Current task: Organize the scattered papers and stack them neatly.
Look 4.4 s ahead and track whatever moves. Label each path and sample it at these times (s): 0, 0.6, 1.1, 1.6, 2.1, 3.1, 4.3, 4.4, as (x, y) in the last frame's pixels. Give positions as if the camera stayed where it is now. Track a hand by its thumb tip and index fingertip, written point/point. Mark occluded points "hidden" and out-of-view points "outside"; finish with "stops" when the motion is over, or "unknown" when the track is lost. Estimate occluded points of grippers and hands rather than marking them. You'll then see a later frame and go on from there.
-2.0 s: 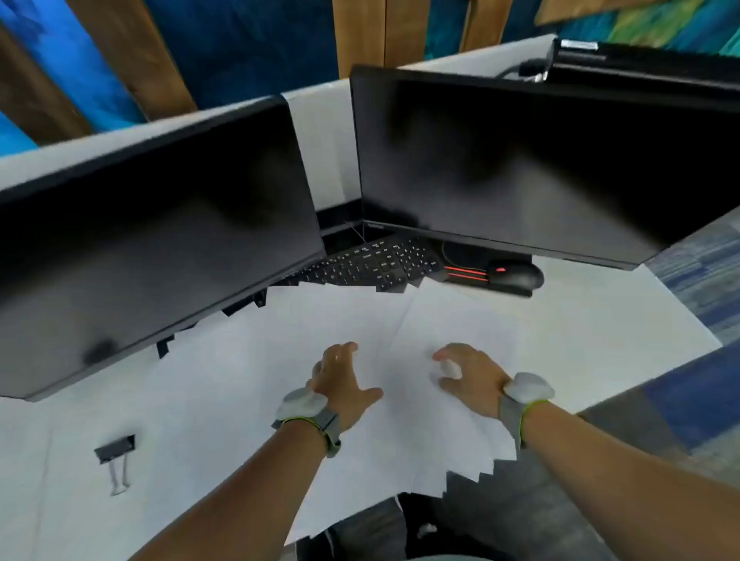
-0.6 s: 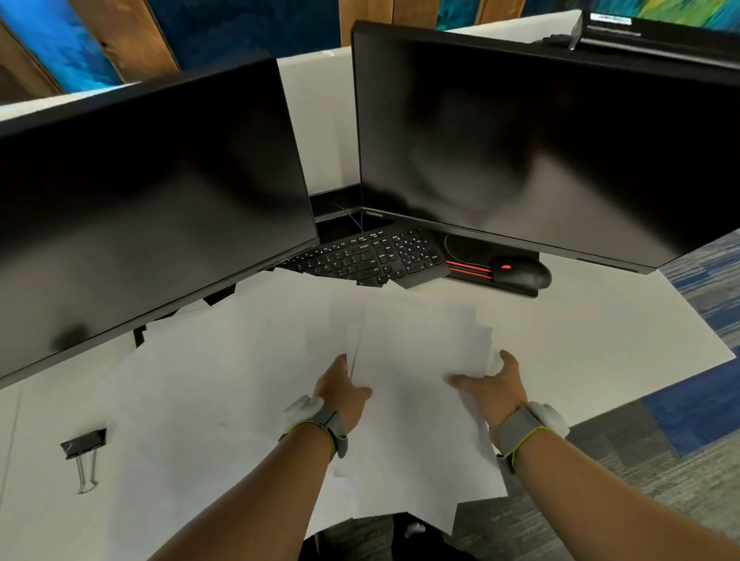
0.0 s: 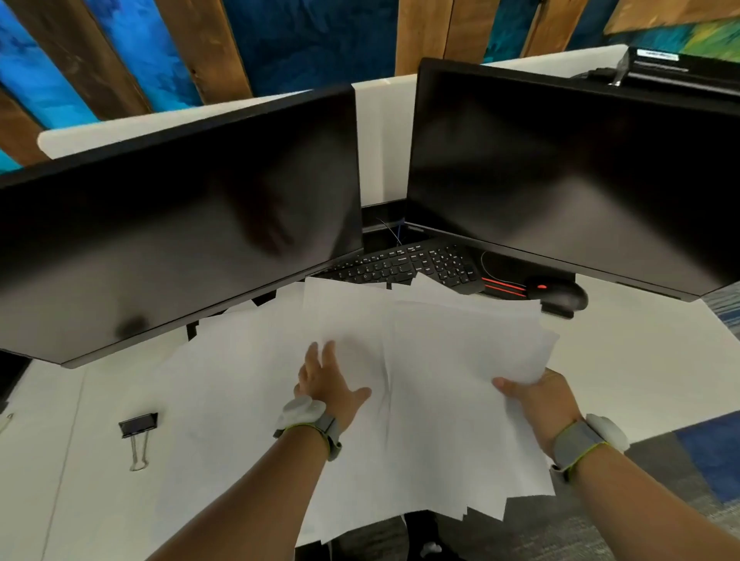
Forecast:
stack of white paper sheets: (451, 393) (461, 392) (426, 396) (437, 388) (471, 307) (461, 304) (456, 310) (463, 307)
left hand: (367, 385)/(327, 340) (345, 374)/(285, 338) (385, 387)/(360, 359) (408, 376)/(381, 355) (423, 306)/(410, 295) (429, 262)/(406, 253) (417, 307)/(401, 292) (415, 299)/(404, 288)
right hand: (492, 379)/(497, 367) (505, 376)/(511, 363) (457, 385)/(458, 364) (466, 378)/(472, 361) (495, 316)/(511, 286) (513, 280)/(517, 267) (497, 330)/(498, 312) (507, 324)/(508, 307)

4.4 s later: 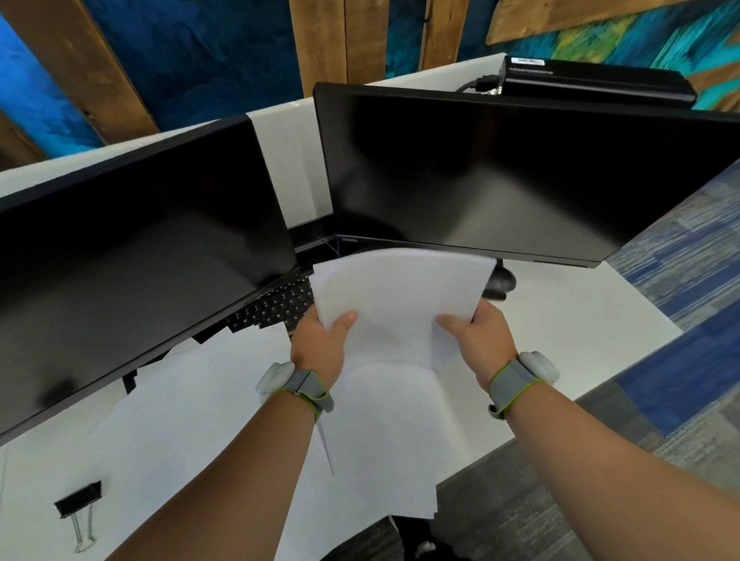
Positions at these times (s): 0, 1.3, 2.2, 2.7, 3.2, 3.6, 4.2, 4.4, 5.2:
stack of white paper sheets: (400, 308) (484, 374) stops
bunch of white paper sheets: (197, 416) (197, 416) (225, 453) (253, 458) (253, 459) (259, 459) (269, 469) (273, 460) (267, 468)
left hand: (354, 309)/(343, 299) (415, 366)/(399, 339) (233, 416)/(181, 383) (236, 424)/(180, 395) (243, 425)/(191, 394) (228, 430)/(162, 405) (211, 429)/(188, 417) (200, 413)/(195, 413) (232, 435)/(184, 401)
right hand: (442, 317)/(441, 301) (445, 369)/(429, 351) (350, 409)/(367, 367) (339, 380)/(354, 366) (311, 407)/(352, 364) (308, 426)/(341, 372) (338, 409)/(352, 363) (342, 387)/(338, 382) (288, 406)/(314, 375)

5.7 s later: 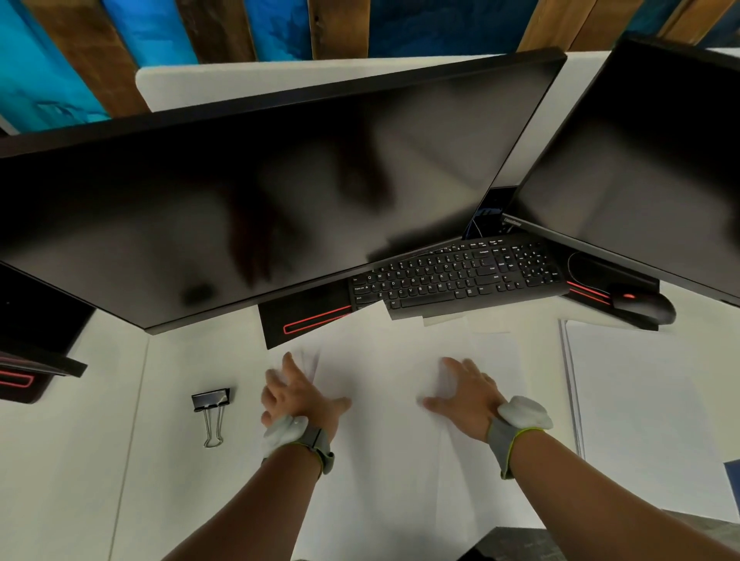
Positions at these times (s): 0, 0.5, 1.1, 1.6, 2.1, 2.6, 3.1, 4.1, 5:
bunch of white paper sheets: (384, 428) (389, 438) (396, 443) (395, 391) (408, 312) (416, 257) (432, 311) (424, 306) (439, 308)
left hand: (349, 398)/(287, 354) (362, 395)/(339, 376) (352, 379)/(342, 364) (349, 337)/(345, 313) (357, 270)/(364, 250) (357, 234)/(346, 212) (401, 309)/(387, 283) (387, 283)/(360, 266) (358, 239)/(359, 265)
right hand: (420, 396)/(442, 358) (426, 403)/(435, 359) (441, 391)/(463, 343) (444, 369)/(448, 338) (454, 326)/(461, 281) (474, 286)/(482, 255) (471, 321)/(481, 287) (487, 313)/(476, 290) (532, 236)/(530, 284)

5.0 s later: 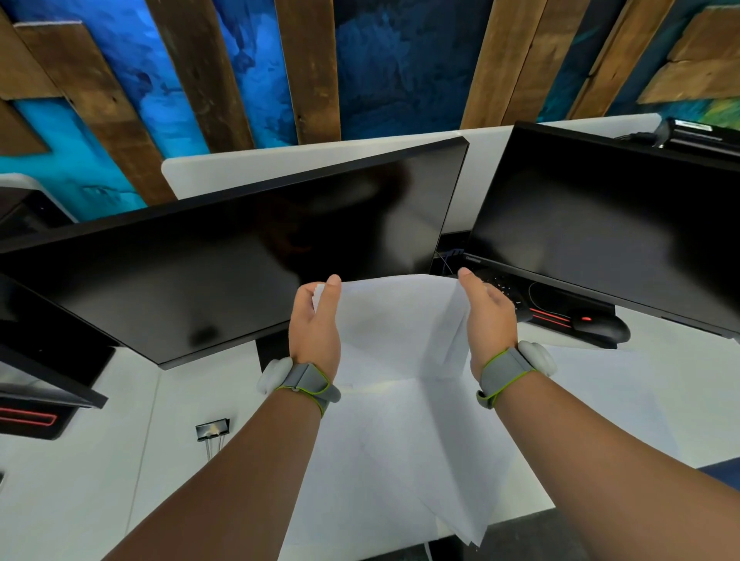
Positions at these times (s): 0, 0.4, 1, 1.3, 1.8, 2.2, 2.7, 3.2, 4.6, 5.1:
bunch of white paper sheets: (395, 330) (399, 333) (399, 332) (405, 331) (512, 372) (584, 411) (602, 428) (611, 429) hidden hidden
thin bunch of white paper sheets: (393, 463) (393, 463) (393, 463) (393, 463) (393, 463) (393, 463) (393, 463) (393, 463) (404, 475) (402, 475)
left hand: (327, 278)/(331, 299) (359, 288)/(341, 293) (370, 326)/(355, 316) (367, 328)/(356, 322) (482, 340)/(465, 331) (554, 391)/(533, 374) (566, 404)/(521, 373) (568, 402)/(531, 372) (355, 449)/(343, 436) (396, 426)/(375, 396)
right hand: (464, 270)/(467, 307) (464, 268)/(455, 301) (446, 334)/(443, 311) (452, 338)/(451, 322) (576, 359)/(565, 336) (638, 398)/(626, 377) (634, 406)/(652, 384) (631, 399)/(636, 372) (473, 462)/(488, 406) (450, 465)/(471, 410)

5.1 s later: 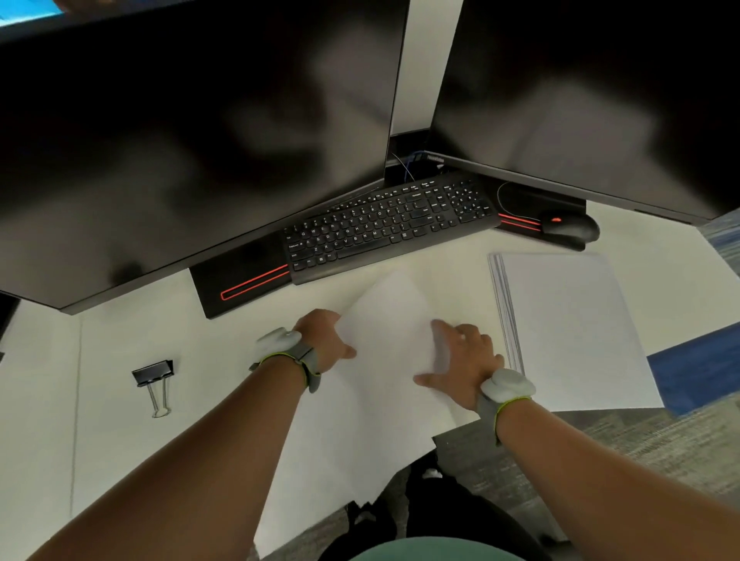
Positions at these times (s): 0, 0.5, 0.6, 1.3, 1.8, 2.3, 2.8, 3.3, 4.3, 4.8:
stack of white paper sheets: (570, 330) (570, 330) (570, 330) (570, 330) (570, 330) (570, 330) (570, 330) (572, 334) (496, 215) (500, 221)
thin bunch of white paper sheets: (368, 393) (403, 246) (399, 234) (404, 245) (403, 278) (478, 309) (560, 333) hidden hidden hidden
left hand: (357, 347)/(335, 320) (361, 274)/(355, 243) (359, 264)/(351, 233) (358, 258)/(329, 228) (367, 292)/(349, 277) (470, 283)/(449, 272) (541, 317)/(495, 300) (544, 311)/(494, 318) (455, 211)/(425, 189) (414, 158)/(413, 180)
right hand: (415, 378)/(436, 323) (447, 279)/(451, 259) (453, 264)/(456, 242) (440, 263)/(461, 232) (453, 296)/(456, 269) (551, 280)/(548, 276) (611, 296)/(621, 287) (601, 310)/(603, 307) (515, 226)/(519, 200) (561, 152)/(552, 196)

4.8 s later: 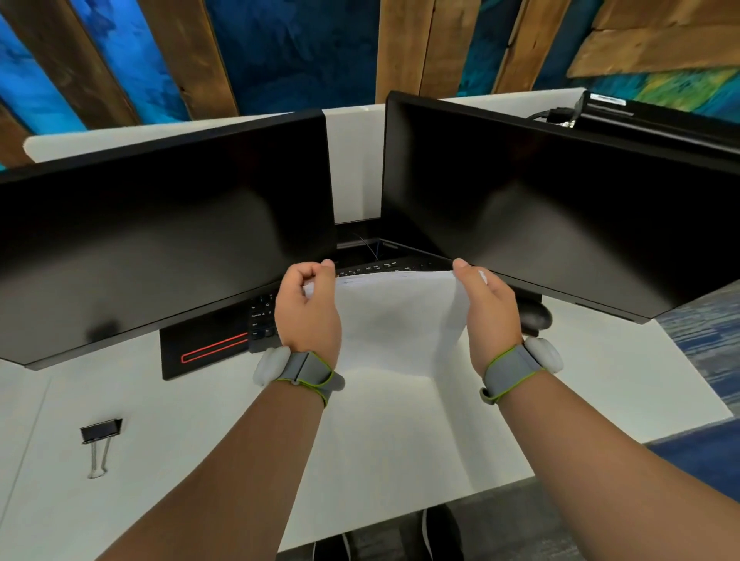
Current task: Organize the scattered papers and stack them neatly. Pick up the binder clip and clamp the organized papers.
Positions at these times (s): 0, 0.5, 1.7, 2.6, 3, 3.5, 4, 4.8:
stack of white paper sheets: (395, 320) (396, 324) (391, 425) stops
black binder clip: (101, 438) (101, 438) (101, 438) (184, 424) (259, 387) (319, 384) (346, 376) (361, 369)
left hand: (327, 260)/(331, 276) (356, 315)/(348, 313) (224, 410)/(205, 382) (182, 441)/(183, 419) (269, 395)/(262, 375) (328, 385)/(319, 357) (362, 380)/(354, 352) (351, 357)/(362, 350)
right hand: (458, 262)/(458, 296) (439, 335)/(435, 314) (298, 407)/(288, 386) (276, 425)/(268, 407) (272, 425)/(274, 393) (344, 387)/(341, 388) (386, 371)/(375, 364) (381, 395)/(371, 383)

